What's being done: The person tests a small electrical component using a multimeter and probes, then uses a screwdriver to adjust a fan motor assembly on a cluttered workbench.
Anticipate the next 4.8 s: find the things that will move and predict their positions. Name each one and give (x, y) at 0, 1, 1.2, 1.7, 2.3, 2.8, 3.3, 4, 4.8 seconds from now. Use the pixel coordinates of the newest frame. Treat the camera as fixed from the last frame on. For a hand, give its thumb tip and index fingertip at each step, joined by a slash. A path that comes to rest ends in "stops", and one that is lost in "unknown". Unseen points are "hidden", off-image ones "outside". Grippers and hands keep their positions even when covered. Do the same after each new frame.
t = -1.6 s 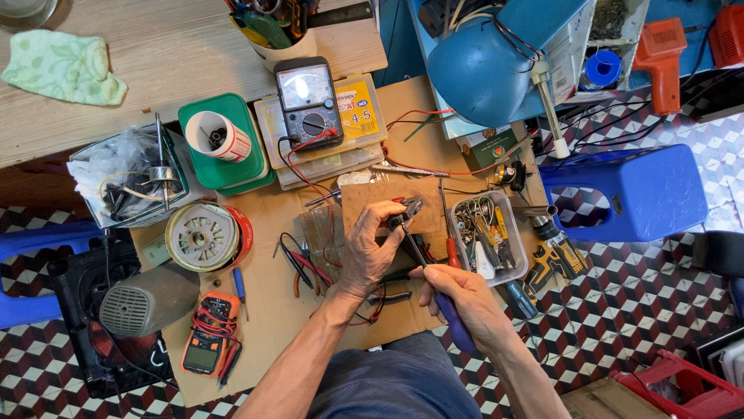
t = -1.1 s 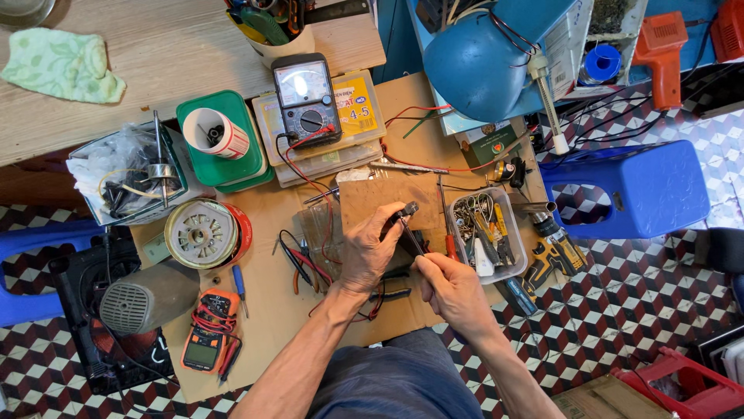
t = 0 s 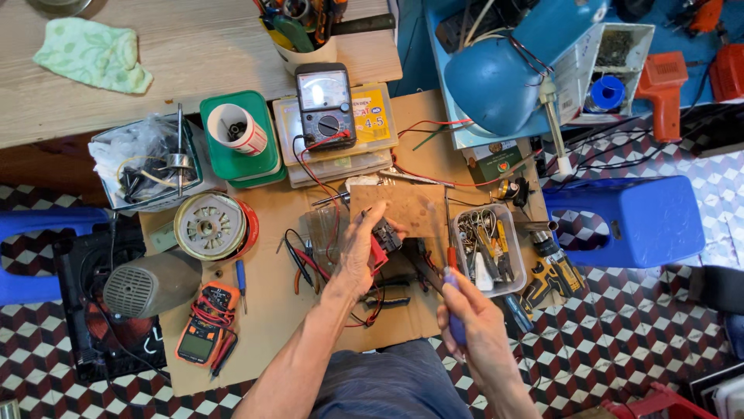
red and black trigger switch: (382, 242) (347, 255) (347, 255) (339, 253) (341, 256) (370, 279) (357, 261) (353, 263) (347, 267)
purple-handled screwdriver: (453, 297) (424, 274) (426, 278) (425, 292) (427, 289) (434, 278) (433, 278) (431, 280) (432, 296)
left hand: (379, 207)/(387, 206) (346, 214)/(366, 226) (349, 214)/(368, 226) (349, 219)/(370, 231) (351, 218)/(371, 231) (390, 249)/(405, 263) (355, 220)/(378, 231) (363, 228)/(381, 239) (362, 232)/(379, 244)
right hand: (446, 278)/(438, 259) (433, 280)/(427, 264) (435, 279)/(425, 267) (435, 284)/(407, 291) (439, 278)/(426, 290) (447, 273)/(417, 281) (438, 286)/(434, 274) (438, 287)/(433, 277) (428, 287)/(426, 286)

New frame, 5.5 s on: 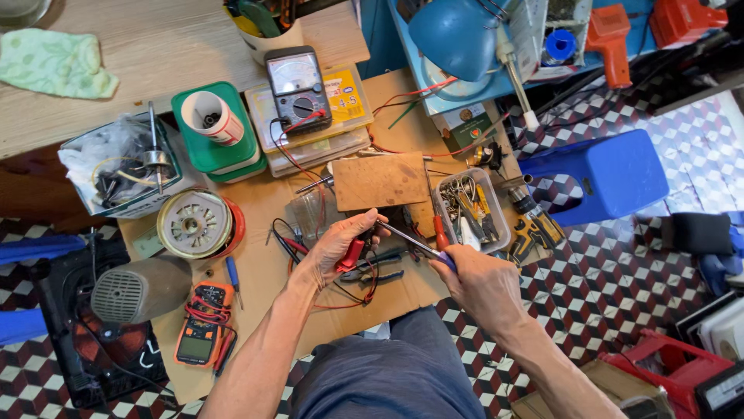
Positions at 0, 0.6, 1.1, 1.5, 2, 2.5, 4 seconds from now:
red and black trigger switch: (357, 249) (415, 248) (446, 243) (441, 248) (436, 254) (438, 244) (443, 256)
purple-handled screwdriver: (443, 258) (490, 258) (516, 225) (468, 223) (456, 231) (461, 221) (456, 227)
left hand: (370, 213)/(386, 222) (433, 213)/(438, 223) (439, 204)/(461, 213) (432, 210)/(450, 225) (437, 221)/(450, 231) (443, 240)/(436, 212) (446, 242)/(440, 225)
right hand: (433, 265)/(445, 250) (479, 263)/(495, 251) (498, 222)/(490, 216) (455, 220)/(453, 215) (447, 230)/(446, 227) (451, 219)/(448, 219) (452, 229)/(454, 230)

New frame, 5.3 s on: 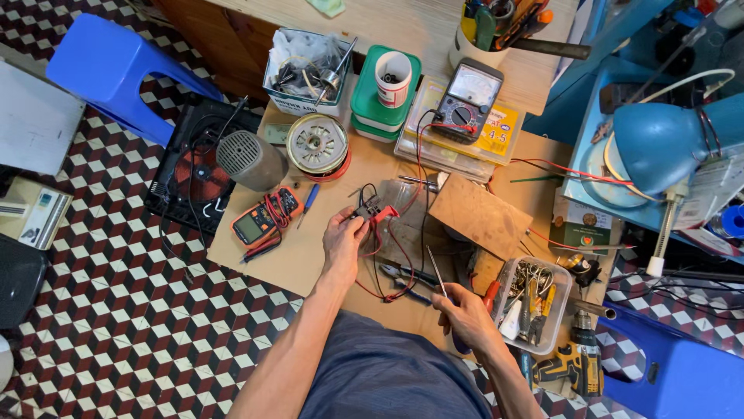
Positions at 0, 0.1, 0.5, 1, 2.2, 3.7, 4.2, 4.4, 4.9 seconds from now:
red and black trigger switch: (371, 216) (369, 207) (363, 181) (412, 184) outside hidden hidden hidden hidden
purple-handled screwdriver: (450, 310) (444, 308) (402, 304) (401, 224) (377, 209) stops
rectangular wooden board: (480, 216) (480, 216) (480, 216) (480, 216) (480, 216) (332, 273) (331, 295) stops
left hand: (360, 219)/(352, 209) (354, 215)/(346, 204) (357, 187)/(359, 184) (403, 205)/(409, 194) (506, 237)/(500, 227) (318, 295)/(325, 291) (340, 316)/(339, 337) (399, 348)/(392, 354) outside
right hand: (436, 298)/(434, 295) (428, 295)/(426, 292) (395, 273)/(394, 270) (429, 208)/(434, 197) outside (450, 360)/(459, 351) outside outside outside

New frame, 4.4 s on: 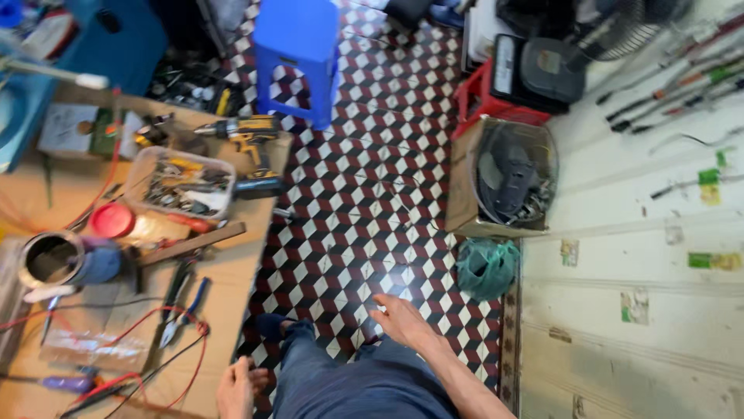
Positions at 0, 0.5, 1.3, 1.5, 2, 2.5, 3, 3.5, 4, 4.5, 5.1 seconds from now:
fan motor assembly with gray mount: (525, 196) (525, 196) (589, 203) (597, 203) (606, 205) (604, 197) (592, 186) (565, 195) (521, 199) (358, 181) (123, 270)
left hand: (240, 353)/(252, 356) (419, 289)/(417, 290) (575, 196)/(541, 193) (591, 184)/(554, 181) (607, 188)/(564, 180) (595, 179)/(561, 168) (583, 170)/(548, 159) (557, 181)/(514, 165) (498, 204)/(452, 180) (338, 255)/(279, 260) (130, 392)/(98, 411)
right hand: (374, 312)/(376, 296) (486, 305)/(482, 301) (606, 224)/(622, 235) (607, 206)/(627, 215) (605, 203)/(640, 213) (607, 195)/(643, 202) (594, 186)/(627, 183) (581, 196)/(614, 180) (542, 216)/(574, 183) (398, 211)/(405, 141) (155, 284)/(72, 226)

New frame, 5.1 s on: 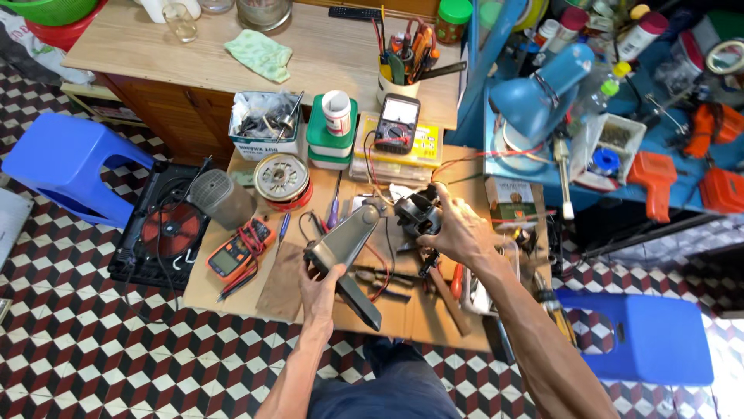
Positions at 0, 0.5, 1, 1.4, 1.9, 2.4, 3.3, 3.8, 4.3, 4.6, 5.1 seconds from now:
fan motor assembly with gray mount: (401, 219) (385, 189) (399, 194) (425, 194) (431, 195) (433, 196) (428, 190) (426, 191) (426, 190) (426, 189) (415, 200)
left hand: (340, 266)/(314, 252) (343, 238)/(331, 238) (359, 237)/(350, 243) (386, 205)/(376, 187) (432, 206)/(446, 165) (434, 207)/(445, 169) (421, 192)/(416, 162) (419, 197)/(421, 163) (420, 196)/(422, 163) (422, 194)/(420, 159) (401, 188)/(389, 198)
right hand: (420, 244)/(441, 181) (401, 204)/(407, 158) (411, 205)/(422, 161) (487, 216)/(480, 222) (466, 222)/(456, 230) (465, 222)/(457, 230) (463, 219)/(455, 229) (463, 217)/(454, 228) stops

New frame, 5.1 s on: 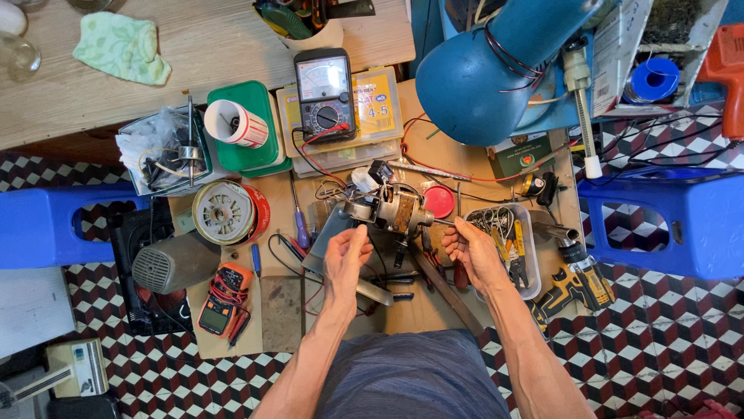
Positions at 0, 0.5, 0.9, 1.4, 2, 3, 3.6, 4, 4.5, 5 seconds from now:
fan motor assembly with gray mount: (393, 211) (390, 216) (384, 220) (381, 233) (356, 250) (344, 263) (335, 261) (336, 258) (352, 249) (355, 243)
long flat metal file: (448, 293) (448, 293) (448, 293) (448, 293) (448, 293) (448, 293) (448, 282) (436, 284) (432, 281) (430, 298)
small red-handled pliers: (431, 256) (431, 256) (431, 256) (431, 256) (431, 256) (431, 256) (431, 256) (431, 256) (431, 256) (450, 260)
left hand: (361, 230)/(355, 229) (356, 218)/(363, 220) (349, 219)/(357, 222) (348, 237)/(350, 237) (325, 249)/(347, 235) (315, 249)/(352, 236) (297, 249)/(347, 233) (299, 251)/(334, 227) (323, 244)/(345, 227) (342, 247)/(347, 233)
right hand: (460, 220)/(448, 232) (454, 233)/(443, 242) (450, 239)/(437, 250) (448, 253)/(436, 264) (411, 287)/(410, 285) (359, 312)/(366, 307) (460, 316)/(463, 305) (444, 317)/(452, 294) (442, 292)/(451, 279) (445, 254)/(457, 249)

